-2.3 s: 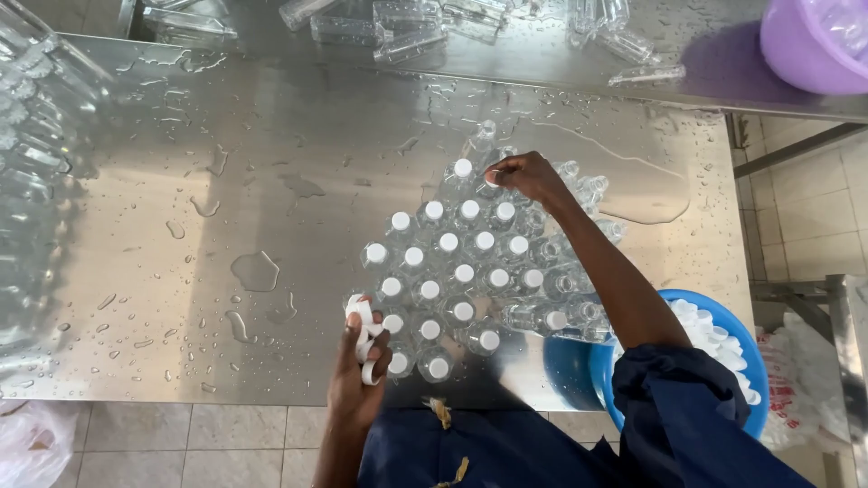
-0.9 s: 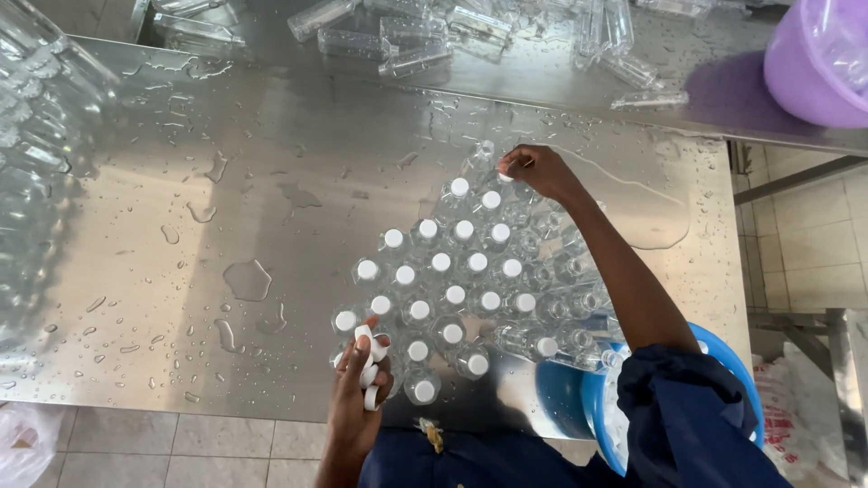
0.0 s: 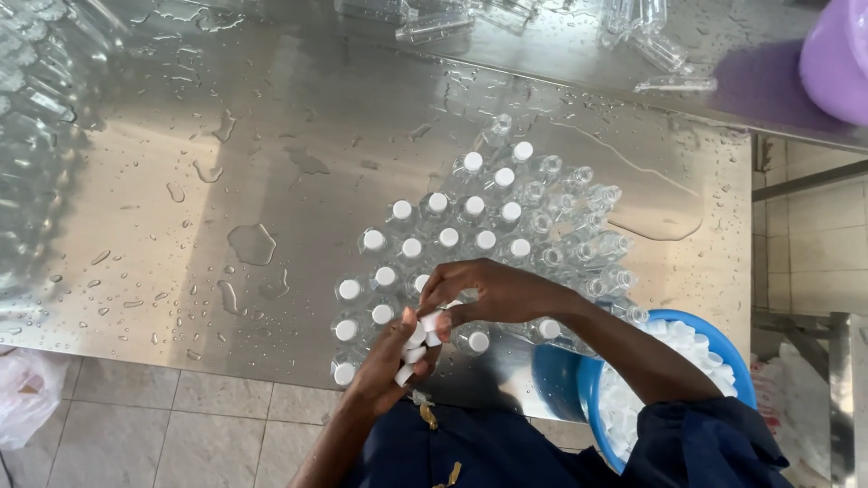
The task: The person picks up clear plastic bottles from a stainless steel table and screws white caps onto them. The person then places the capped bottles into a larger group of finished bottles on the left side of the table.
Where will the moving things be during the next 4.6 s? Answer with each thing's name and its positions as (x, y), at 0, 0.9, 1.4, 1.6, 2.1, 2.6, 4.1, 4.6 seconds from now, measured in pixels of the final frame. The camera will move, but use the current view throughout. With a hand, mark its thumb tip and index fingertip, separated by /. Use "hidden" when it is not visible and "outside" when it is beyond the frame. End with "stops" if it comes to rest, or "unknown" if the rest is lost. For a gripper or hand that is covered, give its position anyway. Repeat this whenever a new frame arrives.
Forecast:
handful of white caps: (416, 347) (370, 343) (407, 346) (453, 363) (490, 385) (467, 373) (462, 370) (493, 368)
white bottle cap: (431, 321) (503, 116) stops
white bottle cap: hidden hidden hidden hidden (574, 336) (591, 318) stops
left hand: (409, 309)/(444, 340) (356, 309)/(377, 322) (388, 298)/(427, 334) (443, 312)/(474, 365) (503, 332)/(524, 386) (485, 354)/(504, 345) (473, 338)/(483, 335) (511, 340)/(514, 311)
right hand: (438, 324)/(418, 316) (492, 119)/(499, 114) (503, 114)/(512, 96) (463, 341)/(456, 310) (562, 347)/(572, 319) (585, 314)/(585, 307) (555, 288)/(556, 283) (525, 344)/(516, 320)

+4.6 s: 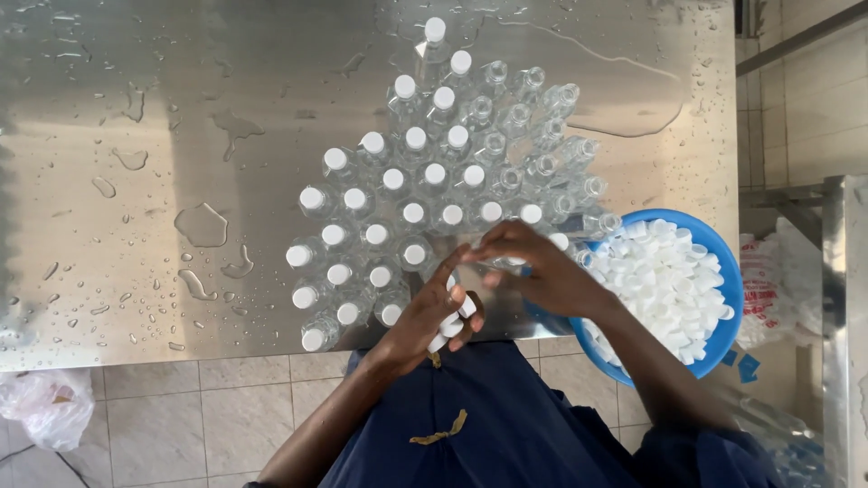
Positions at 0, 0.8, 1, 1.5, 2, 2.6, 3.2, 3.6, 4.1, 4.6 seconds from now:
handful of white caps: (453, 314) (411, 310) (413, 308) (423, 284) (424, 283) (393, 301) (398, 287) (395, 276) hidden hidden
white bottle cap: hidden hidden hidden hidden (449, 290) (500, 139) stops
white bottle cap: hidden hidden hidden hidden hidden hidden hidden (422, 274) (478, 172) (487, 107)
white bottle cap: hidden hidden hidden hidden hidden hidden hidden hidden (395, 272) (362, 289)
left hand: (462, 285)/(472, 251) (420, 274)/(430, 267) (421, 273)/(431, 266) (425, 258)/(420, 247) (418, 258)/(420, 251) (381, 287)/(381, 280) (397, 282)/(399, 277) (397, 266)/(412, 271) (399, 267)/(415, 256) (370, 289)/(363, 255)
right hand: (483, 285)/(472, 261) (501, 184)/(505, 174) (510, 179)/(506, 174) (443, 296)/(438, 265) (456, 305)/(446, 274) (501, 154)/(497, 129) (495, 139)/(493, 134) (488, 157)/(488, 135) (473, 191)/(478, 160) (475, 110)/(478, 103)

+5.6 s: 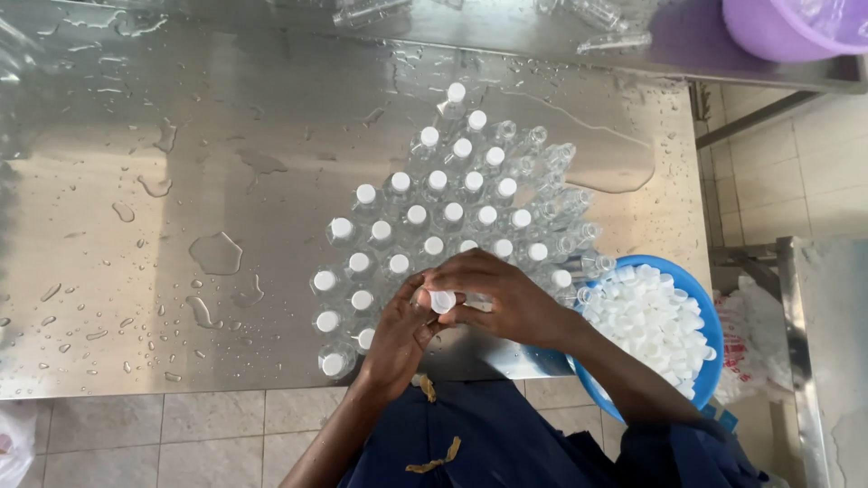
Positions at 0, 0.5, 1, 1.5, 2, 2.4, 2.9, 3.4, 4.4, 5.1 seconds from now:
white bottle cap: (442, 300) (512, 126) (508, 124) stops
clear bottle with white cap: (336, 359) (336, 359) (336, 359) (328, 349) (203, 342) (98, 353) (13, 415) outside outside outside
left hand: (420, 291)/(438, 272) (226, 359)/(226, 324) (300, 353)/(293, 309) (362, 357)/(326, 328) (205, 323)/(226, 310) (143, 331)/(172, 316) (59, 390)/(136, 365) outside outside outside
right hand: (441, 319)/(426, 284) (502, 132)/(511, 113) (503, 120)/(502, 121) (504, 111)/(515, 90) (476, 251)/(472, 210) (192, 329)/(182, 303) (126, 355)/(128, 332) (64, 449)/(104, 402) (125, 356)/(147, 371) (174, 349)/(191, 358)

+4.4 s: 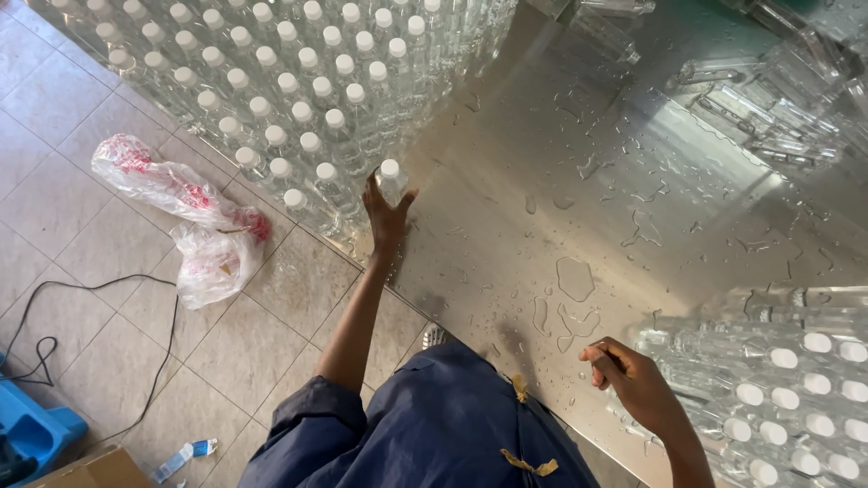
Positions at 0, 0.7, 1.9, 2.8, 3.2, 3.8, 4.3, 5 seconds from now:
clear bottle with white cap: (391, 187) (357, 162) hidden hidden hidden hidden hidden hidden
clear bottle with white cap: hidden hidden (591, 365) (523, 385) (543, 351) (530, 259) (421, 180) hidden
left hand: (416, 189)/(377, 167) (390, 191)/(386, 170) (584, 396)/(598, 365) (492, 395)/(537, 396) (539, 386)/(540, 343) (514, 277)/(515, 231) (423, 199)/(430, 192) (537, 267)/(535, 257)
right hand: (593, 351)/(581, 367) (633, 373)/(623, 382) (662, 388)/(667, 355) (615, 419)/(608, 387) (619, 325)/(623, 360) (544, 255)/(559, 245) (441, 194)/(453, 169) (816, 387)/(832, 381)

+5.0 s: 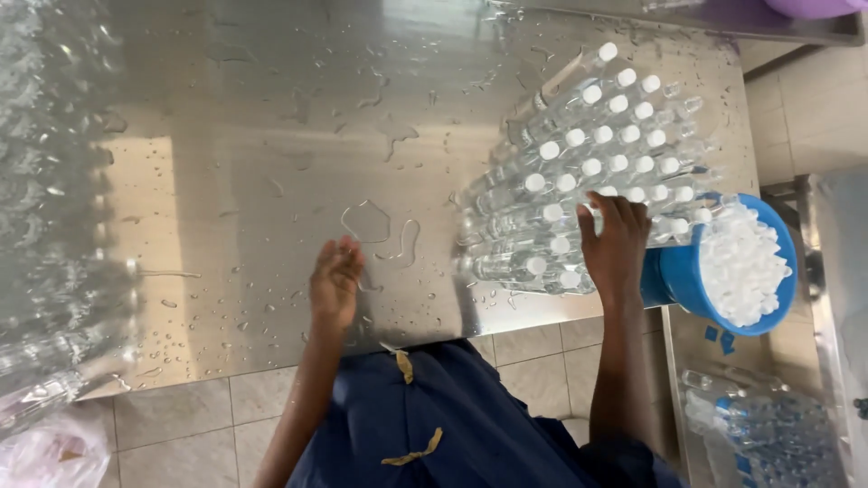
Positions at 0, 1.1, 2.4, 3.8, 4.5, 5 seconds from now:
clear bottle with white cap: (502, 197) (403, 350) (338, 341) (69, 235) hidden hidden
clear bottle with white cap: (515, 221) hidden hidden hidden (535, 232) (419, 293)
left hand: (338, 253)/(333, 243) (397, 371)/(424, 352) (351, 346)/(386, 300) (128, 249)/(118, 229) (328, 258)/(332, 238) (403, 349)/(418, 251)
right hand: (581, 208)/(588, 195) (477, 321)/(475, 294) (377, 283)/(421, 298) (431, 295)/(441, 311) (548, 222)/(566, 212) (449, 296)/(451, 261)

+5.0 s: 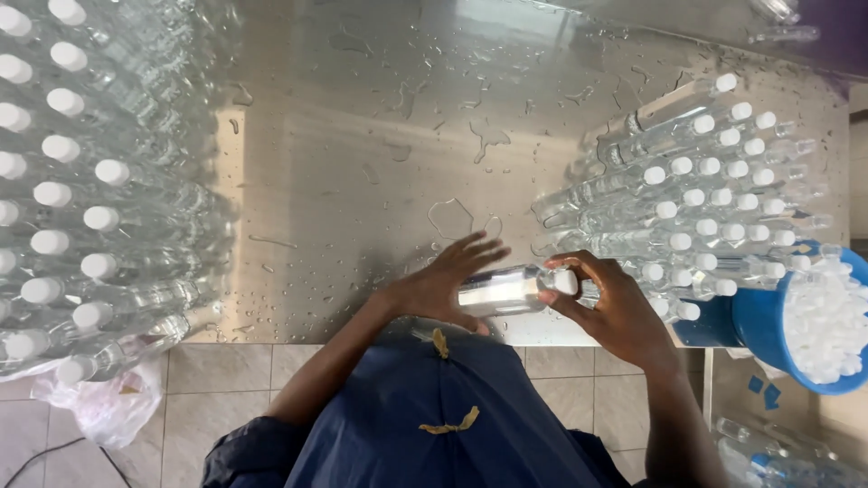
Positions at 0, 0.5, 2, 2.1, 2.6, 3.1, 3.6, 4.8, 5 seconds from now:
clear bottle with white cap: (513, 290) (479, 290) (329, 167) (276, 158) (209, 148) (171, 139) hidden hidden hidden
clear bottle with white cap: (585, 283) (585, 283) (585, 283) (585, 283) (585, 283) (585, 283) (585, 283) (466, 308) (462, 311)
left hand: (486, 341)/(510, 249) (461, 325)/(471, 265) (348, 180)/(302, 154) (305, 164)/(254, 154) (269, 172)/(277, 163) (199, 169)/(210, 145) (363, 221)/(369, 202) (458, 331)/(465, 326) (455, 339)/(462, 327)
right hand: (545, 298)/(548, 264) (534, 275)/(546, 308) (495, 231)/(497, 280) (491, 241)/(490, 288) (489, 252)/(484, 292) (498, 272)/(498, 299) (655, 265)/(663, 265) (539, 306)/(537, 280) (528, 306)/(541, 286)

